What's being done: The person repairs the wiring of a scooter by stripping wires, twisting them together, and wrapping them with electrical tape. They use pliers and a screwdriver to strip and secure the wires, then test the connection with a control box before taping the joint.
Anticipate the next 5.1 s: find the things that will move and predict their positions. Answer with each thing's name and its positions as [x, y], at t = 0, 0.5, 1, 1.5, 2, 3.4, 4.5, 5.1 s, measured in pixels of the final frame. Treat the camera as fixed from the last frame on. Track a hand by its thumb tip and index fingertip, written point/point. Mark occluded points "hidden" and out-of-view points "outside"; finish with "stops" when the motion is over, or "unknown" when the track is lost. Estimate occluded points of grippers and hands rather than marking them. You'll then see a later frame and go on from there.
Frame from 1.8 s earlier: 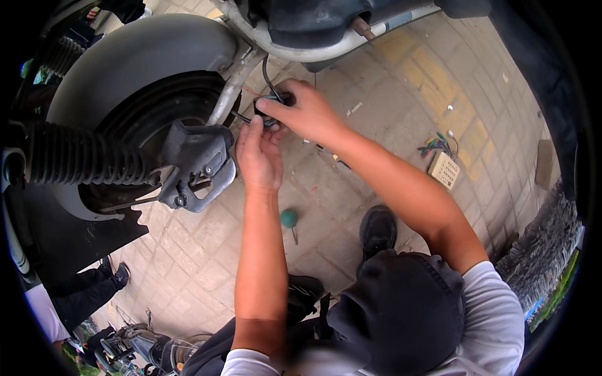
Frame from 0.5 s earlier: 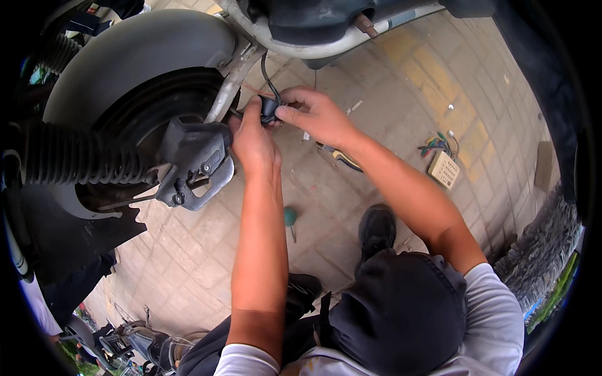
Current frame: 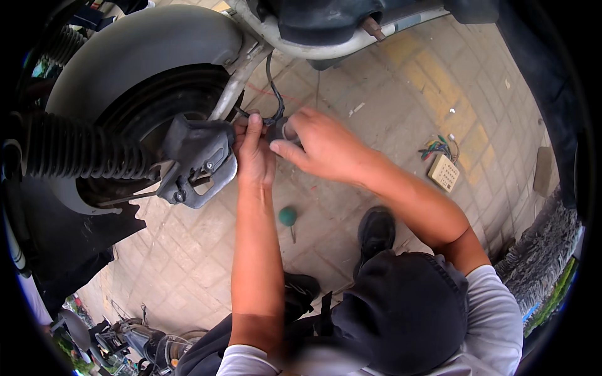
roll of black electrical tape: [280, 133] [258, 95] [292, 126] [321, 191] [442, 168] [449, 174] stops
black cable with white plug: [274, 118] [271, 112] [279, 112] [275, 109] [273, 101] [270, 93] [273, 86] outside
left hand: [252, 118]/[254, 114] [260, 101]/[259, 99] [270, 104]/[276, 102] [266, 108]/[276, 111] [262, 104]/[275, 95] outside outside outside
right hand: [281, 151]/[293, 136] [274, 96]/[274, 87] [276, 144]/[279, 113] [313, 211]/[311, 186] [430, 158]/[443, 146] [276, 72]/[269, 69] [284, 75]/[269, 71] [274, 62]/[268, 53]

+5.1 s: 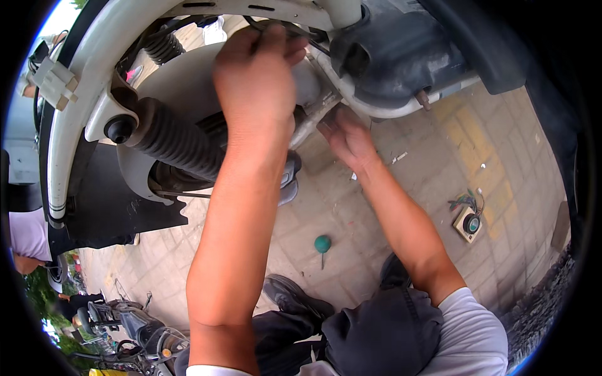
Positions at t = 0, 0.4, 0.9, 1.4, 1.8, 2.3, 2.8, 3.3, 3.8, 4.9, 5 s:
left hand: [280, 26]/[276, 30] [267, 31]/[278, 39] [289, 35]/[287, 39] [286, 31]/[288, 33] [282, 32]/[281, 34] [285, 33]/[284, 38] [290, 27]/[296, 33] [283, 23]/[291, 29] [281, 29]/[286, 35] [337, 179]/[346, 185] [328, 173]/[334, 173]
right hand: [338, 107]/[333, 98] [339, 105]/[336, 97] [336, 95]/[326, 84] [348, 100]/[333, 95] [327, 103]/[312, 104] [331, 112]/[323, 114] [329, 89]/[322, 86] [337, 92]/[333, 82] [344, 96]/[333, 93] [338, 96]/[327, 101] [334, 90]/[322, 100]

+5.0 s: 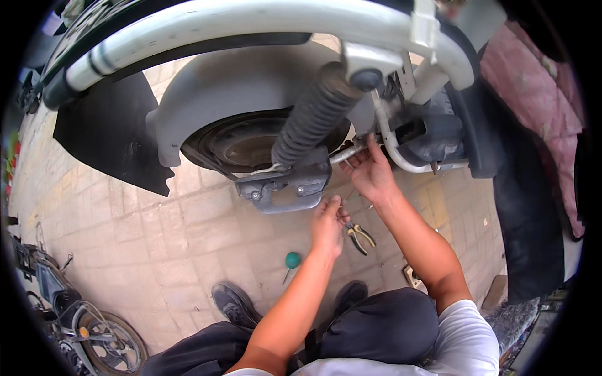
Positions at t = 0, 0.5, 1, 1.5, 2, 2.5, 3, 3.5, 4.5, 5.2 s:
left hand: [339, 195]/[342, 198] [348, 188]/[350, 186] [363, 169]/[361, 162] [343, 157]/[346, 155] [375, 181]/[374, 172] [380, 188]/[379, 172] outside outside unknown
right hand: [375, 135]/[357, 137] [380, 131]/[364, 130] [382, 186]/[377, 194] [367, 234]/[363, 238] [357, 220]/[353, 218] [356, 178]/[352, 183] [465, 30]/[460, 30] outside outside [401, 92]/[380, 96]

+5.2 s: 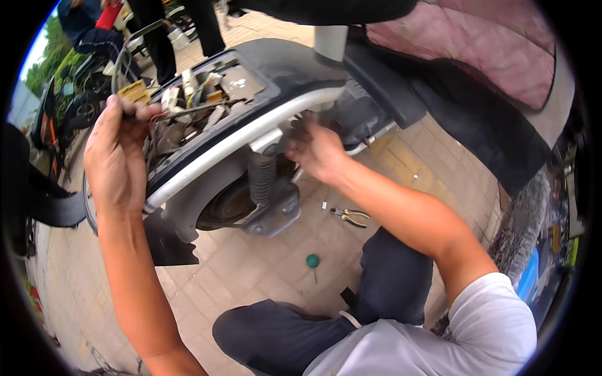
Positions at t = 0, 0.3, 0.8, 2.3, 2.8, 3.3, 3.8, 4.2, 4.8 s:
black cable with white plug: [132, 111] [117, 118] [94, 138] [117, 143] [132, 107] [150, 91] [138, 100] stops
white wiring harness socket: [189, 83] [189, 83] [189, 83] [189, 83] [192, 87] [194, 91] stops
left hand: [115, 90]/[135, 96] [91, 100]/[105, 110] [69, 118]/[81, 130] [113, 153]/[125, 159] [200, 107]/[191, 97] [187, 112]/[182, 107] [198, 112]/[190, 99] [195, 113]/[186, 103] [195, 111]/[187, 110]
right hand: [308, 113]/[296, 124] [313, 106]/[300, 110] [314, 112]/[305, 112] [323, 119]/[313, 128] [192, 73]/[204, 66] [200, 52]/[218, 61] [193, 61]/[209, 77] [191, 60]/[206, 76] [192, 62]/[202, 81]

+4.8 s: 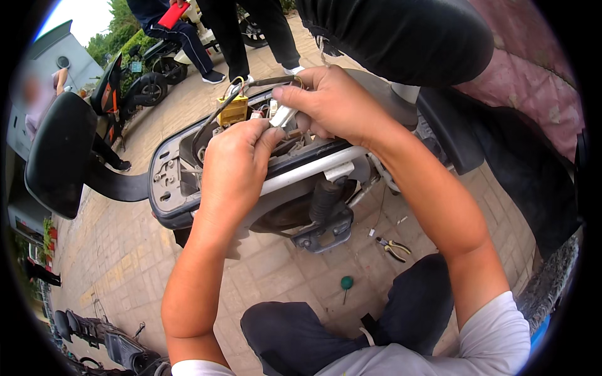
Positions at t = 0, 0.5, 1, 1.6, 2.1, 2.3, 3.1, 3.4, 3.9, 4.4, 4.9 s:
black cable with white plug: [220, 109] [222, 107] [217, 106] hidden hidden hidden [219, 134] [219, 134] [219, 134] [219, 134] hidden
white wiring harness socket: [279, 118] [277, 121] [275, 126] hidden hidden hidden [258, 138] [258, 138] [258, 138] hidden hidden
left hand: [276, 134]/[268, 131] [273, 137]/[266, 137] [274, 139]/[267, 137] [251, 139]/[255, 120] [249, 142]/[256, 109] [266, 145]/[263, 112] [178, 149]/[176, 129] [175, 152]/[174, 135] [172, 152]/[173, 134] [169, 153]/[170, 143] [151, 145]/[155, 141]
right hand: [278, 91]/[285, 108] [278, 96]/[304, 114] [272, 102]/[297, 118] [304, 133]/[301, 131] [279, 167]/[300, 159] [306, 167]/[306, 144] [380, 187]/[370, 188] [384, 181]/[375, 179] [381, 179]/[371, 179] [374, 180]/[368, 180] [358, 186]/[350, 183]

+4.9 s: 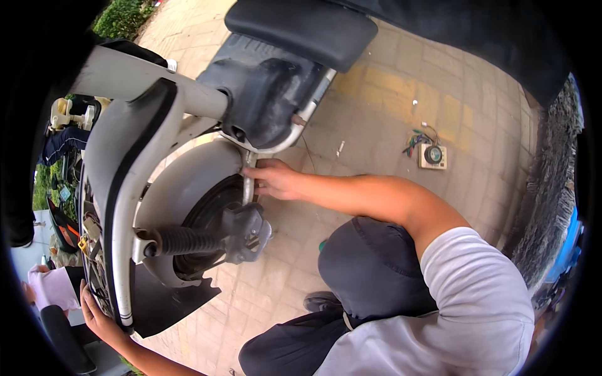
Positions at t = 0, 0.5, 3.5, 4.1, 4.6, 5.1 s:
yellow and black pliers: [348, 185] [348, 185] [350, 184] [445, 183] stops
screwdriver with green ball handle: [323, 245] [323, 245] [323, 245] [330, 252] [398, 182] hidden
small white connector with thin wire: [315, 184] [315, 184] [354, 171] hidden hidden hidden
left hand: [83, 293]/[85, 283] [73, 298]/[72, 290] unknown
right hand: [245, 169]/[241, 168] [236, 172]/[238, 173] [359, 187]/[357, 177] [331, 247]/[328, 247] [408, 180]/[405, 171] unknown

